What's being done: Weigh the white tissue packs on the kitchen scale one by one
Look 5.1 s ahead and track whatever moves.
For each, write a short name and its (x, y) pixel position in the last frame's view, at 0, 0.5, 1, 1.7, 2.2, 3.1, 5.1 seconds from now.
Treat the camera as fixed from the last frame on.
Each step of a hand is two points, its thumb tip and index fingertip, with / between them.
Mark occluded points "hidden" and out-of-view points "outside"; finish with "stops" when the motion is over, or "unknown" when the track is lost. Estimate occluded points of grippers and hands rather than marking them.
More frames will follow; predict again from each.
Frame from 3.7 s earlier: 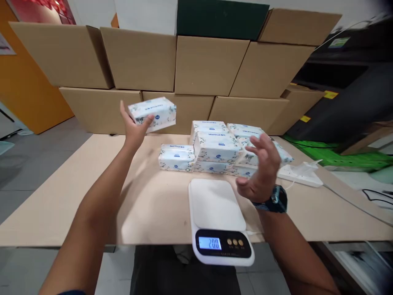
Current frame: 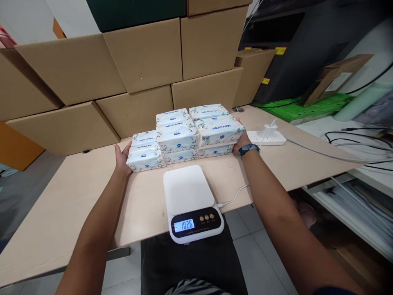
white floral tissue pack: (145, 158) (144, 159) (147, 159) (142, 157) (144, 155) (144, 146) (151, 142)
white floral tissue pack: (177, 138) (177, 138) (177, 138) (178, 136) (177, 132) (175, 125) (174, 126)
white floral tissue pack: (180, 157) (180, 155) (180, 155) (186, 154) (184, 150) (184, 142) (176, 146)
white floral tissue pack: (173, 117) (172, 118) (172, 118) (172, 118) (171, 115) (168, 110) (168, 111)
white floral tissue pack: (215, 130) (212, 130) (213, 128) (219, 127) (215, 122) (212, 114) (211, 112)
white floral tissue pack: (210, 150) (207, 151) (208, 151) (215, 148) (221, 140) (219, 130) (212, 130)
white floral tissue pack: (206, 112) (206, 112) (206, 112) (208, 111) (206, 108) (201, 103) (200, 104)
left hand: (112, 143)/(134, 139) (112, 145)/(133, 140) (112, 144)/(134, 142) (176, 154)/(191, 148) (181, 156)/(192, 150) (179, 148)/(189, 143) (215, 130)/(206, 119)

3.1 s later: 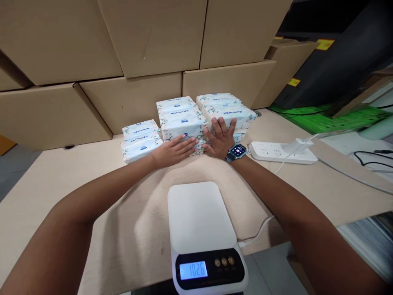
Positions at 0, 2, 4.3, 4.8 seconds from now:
white floral tissue pack: (141, 149) (154, 153) (109, 151) (202, 230)
white floral tissue pack: (192, 148) (189, 157) stops
white floral tissue pack: (236, 137) (231, 138) (225, 148) (225, 148)
left hand: (185, 155)/(198, 150) (246, 144)/(230, 125) (68, 173)/(92, 143) outside/(166, 234)
right hand: (199, 147)/(199, 130) (261, 122)/(252, 112) unknown

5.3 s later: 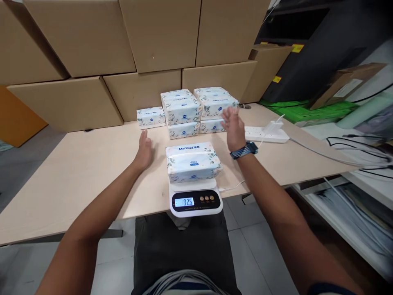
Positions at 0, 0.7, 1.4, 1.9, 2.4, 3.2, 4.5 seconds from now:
white floral tissue pack: (192, 162) (192, 162) (192, 162) (192, 162) (194, 162) (141, 143) (149, 135)
left hand: (147, 133)/(148, 127) (147, 138)/(148, 125) (147, 137)/(147, 125) (147, 137)/(147, 126) (177, 186)/(166, 136) (138, 146)/(132, 134) (148, 116)/(140, 110)
right hand: (240, 107)/(226, 102) (233, 121)/(213, 117) (236, 118)/(212, 118) (237, 117)/(211, 119) (233, 131)/(202, 119) (228, 133)/(215, 114) (225, 129)/(219, 114)

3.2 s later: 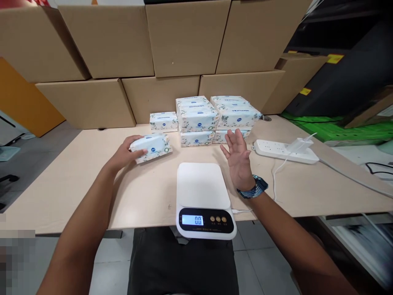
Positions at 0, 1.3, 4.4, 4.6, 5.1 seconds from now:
white floral tissue pack: (164, 122) (162, 120) (212, 179) stops
white floral tissue pack: (151, 147) (160, 140) (160, 140) (161, 141) (165, 134)
left hand: (148, 151)/(143, 138) (161, 121)/(153, 114) (173, 164)/(169, 144) (161, 148)/(153, 133) (162, 144)/(151, 127)
right hand: (250, 149)/(234, 126) (246, 144)/(238, 125) (263, 155)/(230, 137) (260, 124)/(253, 104) (244, 135)/(245, 116)

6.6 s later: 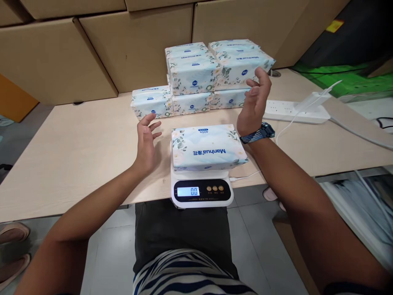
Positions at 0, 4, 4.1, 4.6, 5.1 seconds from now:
white floral tissue pack: (193, 75) (212, 89) (211, 132) (199, 139) (199, 139)
left hand: (143, 127)/(155, 116) (149, 94)/(171, 67) (162, 149)/(177, 110) (138, 124)/(145, 102) (154, 127)/(163, 117)
right hand: (256, 92)/(252, 69) (275, 110)/(243, 104) (269, 145)/(244, 132) (266, 84)/(246, 83) (268, 92)/(243, 95)

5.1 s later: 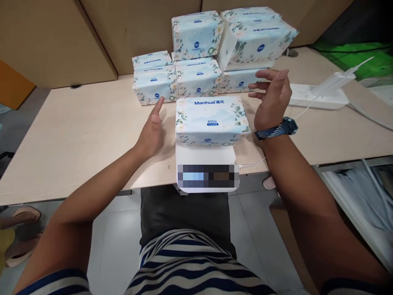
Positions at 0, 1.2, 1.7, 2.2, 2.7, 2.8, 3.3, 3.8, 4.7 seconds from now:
white floral tissue pack: (211, 120) (211, 120) (211, 120) (211, 120) (211, 120) (211, 120) (211, 120) (202, 122) (143, 58)
left hand: (158, 109)/(167, 99) (145, 113)/(153, 95) unknown
right hand: (287, 69)/(256, 75) (303, 59)/(271, 61) (300, 59)/(271, 59) (272, 129)/(269, 105) (257, 135)/(255, 115) (255, 134)/(253, 114) (246, 134)/(247, 113) (229, 140)/(238, 115) (163, 83)/(169, 50)

